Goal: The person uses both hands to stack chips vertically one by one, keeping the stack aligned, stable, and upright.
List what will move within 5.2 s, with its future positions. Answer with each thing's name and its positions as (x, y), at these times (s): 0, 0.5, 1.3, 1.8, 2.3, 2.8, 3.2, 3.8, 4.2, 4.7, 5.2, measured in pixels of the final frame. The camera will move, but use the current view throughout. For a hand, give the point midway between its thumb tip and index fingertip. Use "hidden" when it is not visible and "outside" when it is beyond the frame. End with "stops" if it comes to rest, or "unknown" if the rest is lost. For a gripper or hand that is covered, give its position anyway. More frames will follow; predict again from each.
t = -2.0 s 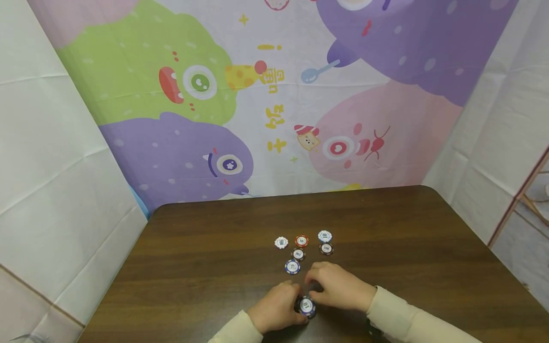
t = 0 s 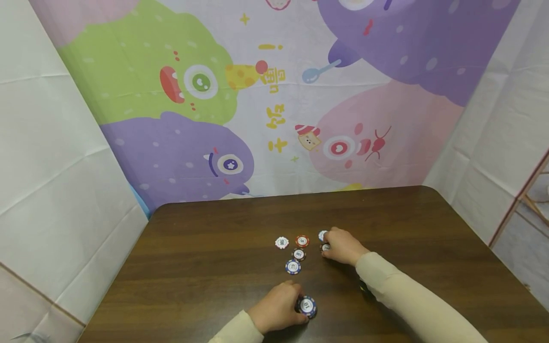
black poker chip: (326, 248) (326, 249) (327, 252) (324, 261) (320, 276) (316, 292) (314, 302) (309, 306) stops
right hand: (320, 247) (320, 247) (319, 250) (316, 257) (311, 271) (309, 287) (307, 298) (303, 301) stops

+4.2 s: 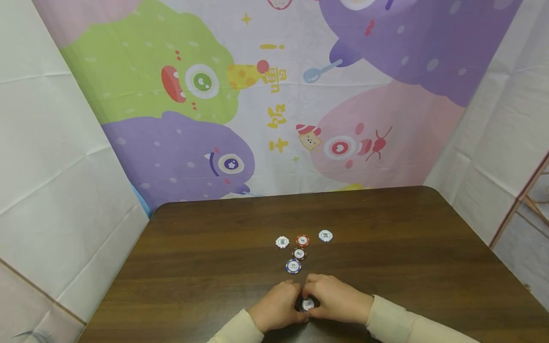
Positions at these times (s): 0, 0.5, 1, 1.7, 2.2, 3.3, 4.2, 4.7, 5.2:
right hand: (302, 301) (302, 301) (301, 299) (309, 264) (316, 246) (321, 236) stops

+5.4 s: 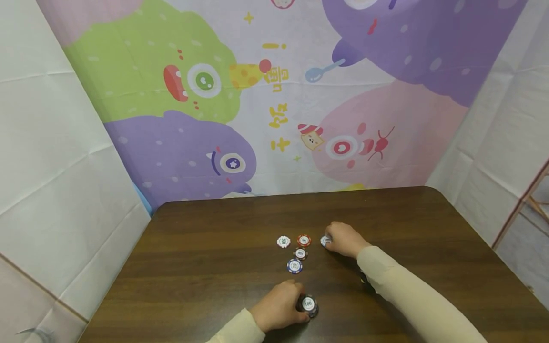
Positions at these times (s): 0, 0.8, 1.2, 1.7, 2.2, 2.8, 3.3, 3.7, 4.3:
light blue poker chip: (326, 241) (324, 256) (320, 270) (317, 287) (314, 297) (311, 301) stops
right hand: (322, 240) (317, 253) (313, 265) (311, 282) (309, 292) (306, 297) stops

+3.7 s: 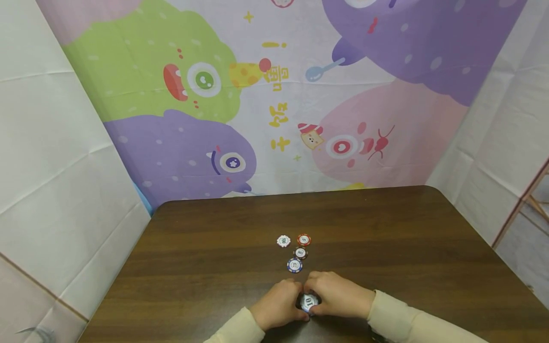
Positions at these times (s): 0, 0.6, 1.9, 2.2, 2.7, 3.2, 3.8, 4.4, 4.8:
dark blue poker chip: (294, 265) (294, 265) (294, 265) (294, 265) (292, 265) (292, 265) (296, 265) (305, 269) (311, 282)
right hand: (305, 298) (304, 298) (292, 261) (289, 262) (288, 263) (291, 263) (293, 263) (301, 266) (305, 279)

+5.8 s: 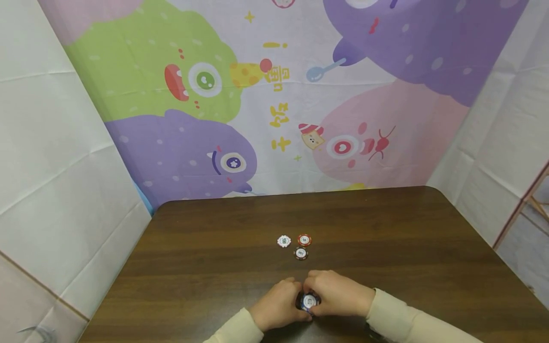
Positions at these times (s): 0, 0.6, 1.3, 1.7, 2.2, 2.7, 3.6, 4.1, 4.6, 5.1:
black poker chip: (301, 253) (301, 253) (301, 253) (301, 253) (301, 253) (301, 252) (301, 253) (303, 255) (309, 261) (313, 280)
right hand: (305, 297) (305, 298) (303, 296) (304, 273) (301, 254) (295, 249) (294, 250) (296, 251) (303, 259) (306, 277)

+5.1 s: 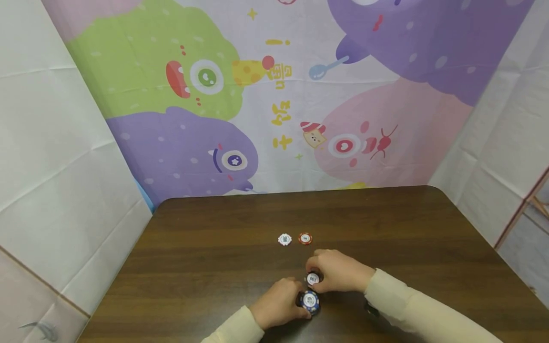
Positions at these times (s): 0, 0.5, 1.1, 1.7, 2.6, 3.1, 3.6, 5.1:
black poker chip: (313, 278) (314, 295) (310, 300) stops
right hand: (306, 275) (307, 292) (305, 296) (305, 295) (304, 267) (302, 241) stops

